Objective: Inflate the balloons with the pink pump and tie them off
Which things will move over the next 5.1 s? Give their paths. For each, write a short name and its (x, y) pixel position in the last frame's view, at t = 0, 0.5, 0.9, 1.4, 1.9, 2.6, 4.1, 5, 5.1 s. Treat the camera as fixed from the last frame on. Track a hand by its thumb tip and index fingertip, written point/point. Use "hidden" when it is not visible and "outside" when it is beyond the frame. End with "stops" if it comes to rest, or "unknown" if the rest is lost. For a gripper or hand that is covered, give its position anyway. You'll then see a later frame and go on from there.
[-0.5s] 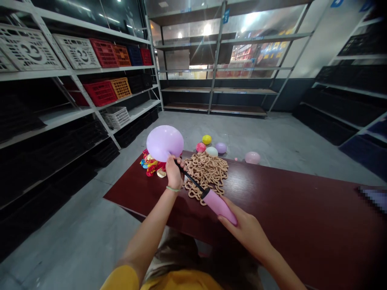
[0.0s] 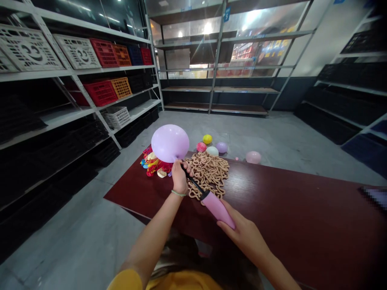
lavender balloon: (170, 143) (166, 142) (172, 142) (164, 139) (168, 140) (169, 138) (160, 142) stops
pink hand pump: (215, 208) (213, 199) (217, 205) (209, 199) (220, 210) (212, 203) (216, 203) (218, 205) (211, 200)
right hand: (221, 220)/(220, 199) (216, 210)/(216, 192) (222, 219)/(220, 198) (213, 209)/(213, 191) (224, 222)/(223, 200) (217, 216)/(216, 195) (220, 213)/(219, 194) (222, 216)/(220, 196) (216, 211)/(215, 192)

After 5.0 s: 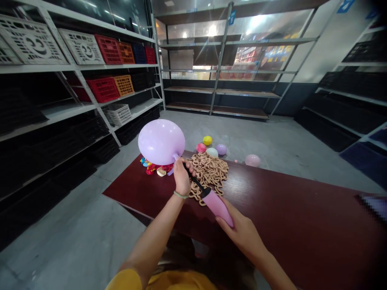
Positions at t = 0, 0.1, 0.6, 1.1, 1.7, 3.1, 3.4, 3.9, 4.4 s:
lavender balloon: (161, 142) (160, 142) (166, 140) (165, 145) (170, 139) (218, 143) (231, 152) (253, 169) (235, 245)
pink hand pump: (216, 205) (209, 200) (223, 216) (209, 203) (227, 215) hidden hidden hidden hidden
left hand: (180, 155)/(184, 163) (182, 158)/(186, 166) (177, 152)/(180, 159) (184, 163)/(188, 171) (175, 155)/(178, 162) (210, 176)/(204, 181) (212, 179)/(207, 183) (211, 174)/(205, 183) (209, 176)/(211, 160)
right hand: (220, 216)/(219, 196) (214, 211)/(214, 192) (228, 229)/(227, 206) (212, 213)/(212, 194) (234, 226)/(235, 204) (217, 176)/(203, 164) (212, 173)/(203, 166) (218, 171)/(211, 171) (217, 179)/(224, 191)

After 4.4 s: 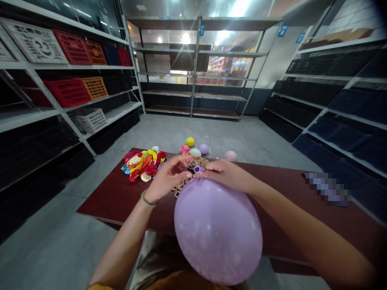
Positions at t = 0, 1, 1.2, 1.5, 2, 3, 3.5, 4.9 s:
lavender balloon: (218, 230) (227, 180) (228, 178) (226, 171) (227, 159) (171, 147) (201, 152) (221, 210)
beige elastic band: hidden hidden hidden hidden hidden hidden (205, 153) (195, 159)
left hand: (192, 173)/(192, 158) (189, 163)/(186, 164) (190, 167)/(186, 166) (186, 163)/(181, 164) (187, 170)/(187, 175) (171, 160)/(170, 163) (188, 159)/(188, 162) (194, 163)/(193, 168)

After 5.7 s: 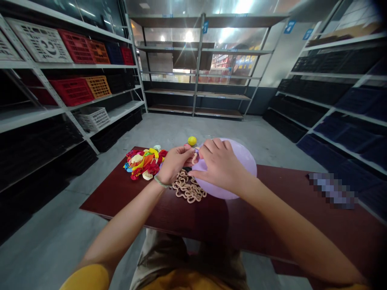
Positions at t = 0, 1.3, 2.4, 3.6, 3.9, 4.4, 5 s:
lavender balloon: (229, 168) (194, 159) (192, 157) (195, 158) (200, 158) (203, 160) (197, 158)
beige elastic band: (195, 158) (208, 163) (195, 168) (191, 165) (189, 170) (190, 175) (185, 170)
left hand: (196, 150)/(196, 155) (195, 173)/(202, 162) (200, 177)/(192, 185) (186, 168)/(187, 170) (185, 170)/(185, 171) (193, 175)/(187, 176) (184, 166)/(181, 169)
right hand: (190, 167)/(202, 159) (218, 158)/(217, 167) (194, 164)/(198, 171) (207, 165)/(203, 169) (202, 172)/(202, 176) (192, 167)/(192, 172) (190, 168)/(192, 174)

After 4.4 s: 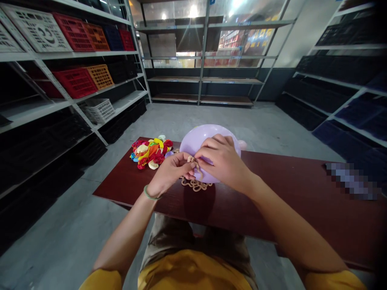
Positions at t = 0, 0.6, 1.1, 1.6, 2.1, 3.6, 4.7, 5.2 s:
lavender balloon: (209, 149) (204, 147) (203, 148) (199, 153) (204, 160) (214, 142) (219, 126) (226, 126)
beige elastic band: (195, 164) (190, 159) (192, 162) (194, 162) (193, 160) (187, 152) hidden hidden
left hand: (199, 165)/(193, 165) (189, 155)/(186, 158) (190, 159)/(189, 160) (190, 158)/(191, 158) (187, 157)/(188, 160) (183, 148)/(183, 151) (209, 162)/(208, 160) (217, 143)/(205, 122)
right hand: (198, 157)/(197, 161) (195, 157)/(198, 163) (194, 161)/(195, 159) (204, 156)/(205, 162) (213, 160)/(209, 165) (244, 153)/(274, 127) (237, 143)/(246, 129) (239, 139)/(253, 129)

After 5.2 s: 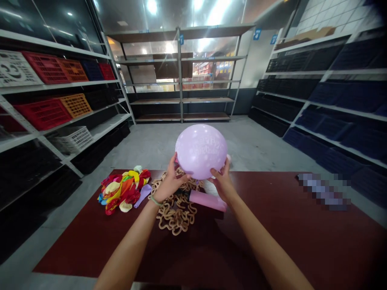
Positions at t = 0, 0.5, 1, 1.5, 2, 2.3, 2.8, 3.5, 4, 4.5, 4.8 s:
lavender balloon: (201, 151) (208, 170) stops
pink hand pump: (206, 201) (206, 201) (206, 201) (206, 201) (206, 201) (206, 201) (206, 201) (199, 198) (192, 220) (185, 227) (182, 229)
red uninflated balloon: hidden hidden hidden (129, 196) (132, 190) (147, 190) (161, 206) (145, 198) (132, 193) (128, 196) (131, 197)
left hand: (190, 176)/(177, 153) (186, 142)/(182, 139) (134, 173)/(138, 169) (121, 203)/(124, 198) (120, 203)/(124, 199) (126, 206)/(135, 203) (156, 205)/(169, 200) (158, 200)/(156, 190) (139, 190)/(139, 183) (139, 191)/(138, 183) (143, 193)/(138, 183)
right hand: (211, 169)/(225, 154) (208, 143)/(216, 135) (160, 166)/(159, 162) (137, 192)/(130, 190) (137, 189)/(136, 189) (147, 189)/(146, 189) (170, 213)/(166, 216) (199, 203)/(196, 190) (199, 224)/(187, 204) (190, 233)/(180, 212) (188, 236)/(177, 214)

